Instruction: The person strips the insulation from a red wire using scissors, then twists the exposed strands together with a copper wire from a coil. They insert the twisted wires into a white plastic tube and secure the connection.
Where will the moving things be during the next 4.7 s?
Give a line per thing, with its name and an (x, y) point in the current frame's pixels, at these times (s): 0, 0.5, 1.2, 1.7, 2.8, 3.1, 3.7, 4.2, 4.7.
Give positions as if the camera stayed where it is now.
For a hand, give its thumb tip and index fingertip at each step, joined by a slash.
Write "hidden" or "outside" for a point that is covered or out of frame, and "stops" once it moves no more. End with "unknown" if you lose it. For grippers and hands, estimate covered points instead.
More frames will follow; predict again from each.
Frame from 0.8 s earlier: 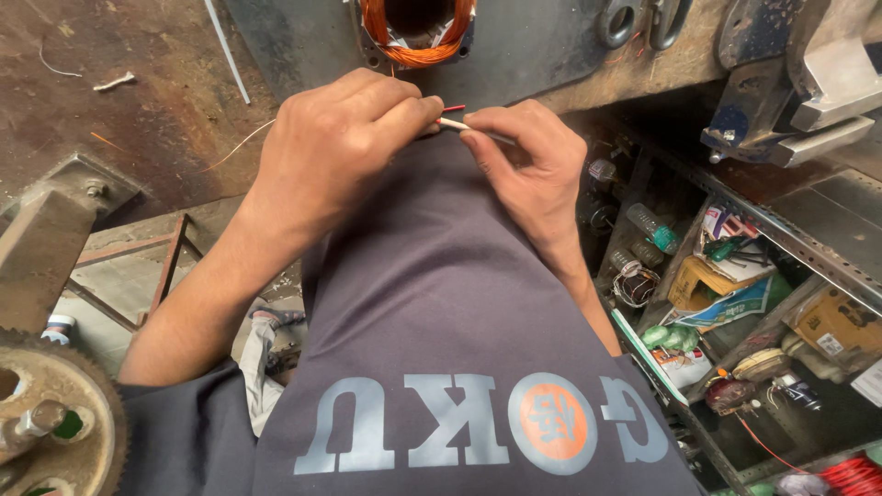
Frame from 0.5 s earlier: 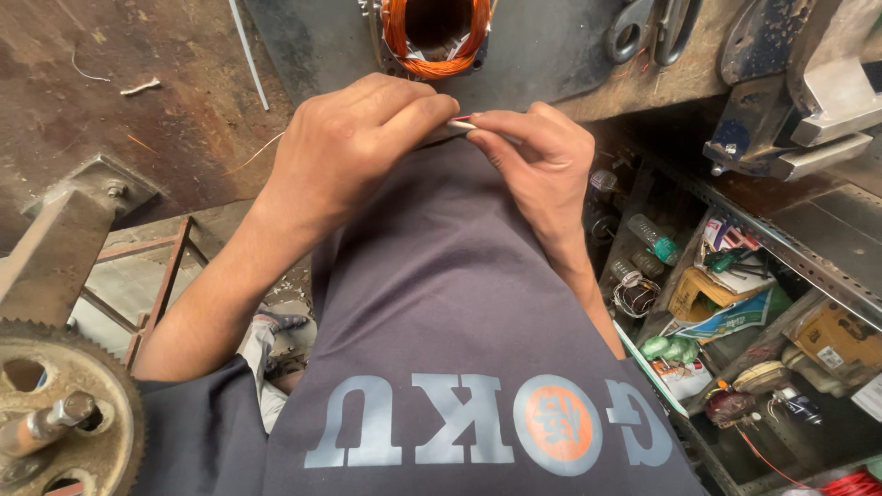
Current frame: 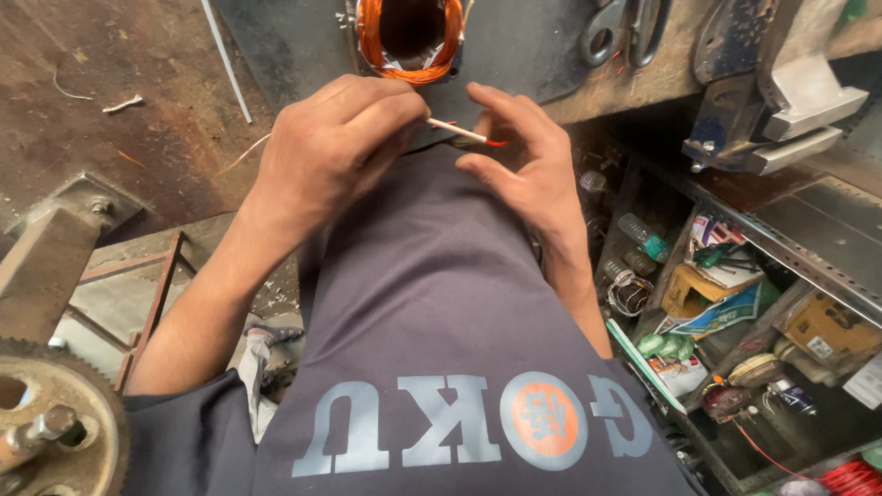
long red wire: (496, 143) (531, 115) (506, 217) (551, 121) (306, 248) (349, 256) (369, 209) (408, 167) (443, 157)
white plastic tube: (456, 131) (453, 88) (366, 131) (362, 134) (369, 130) (371, 129) (363, 114) (402, 134) hidden
thin white sleeve: hidden (505, 163) (449, 218) (429, 179) hidden hidden (400, 160) hidden hidden
left hand: (402, 132)/(409, 114) (451, 198)/(439, 150) (472, 229)/(482, 215) (551, 175)/(548, 166) (228, 187)/(223, 161) (301, 156)/(301, 143) (364, 77)/(348, 57) (380, 125)/(376, 119) (458, 147)/(449, 138)
right hand: (461, 158)/(476, 105) (513, 140)/(503, 138) (568, 178)/(540, 195) (485, 231)/(472, 217) (364, 119)/(333, 114) (422, 158)/(409, 147) (438, 132)/(441, 121) (487, 113)/(488, 109) (491, 154)/(489, 141)

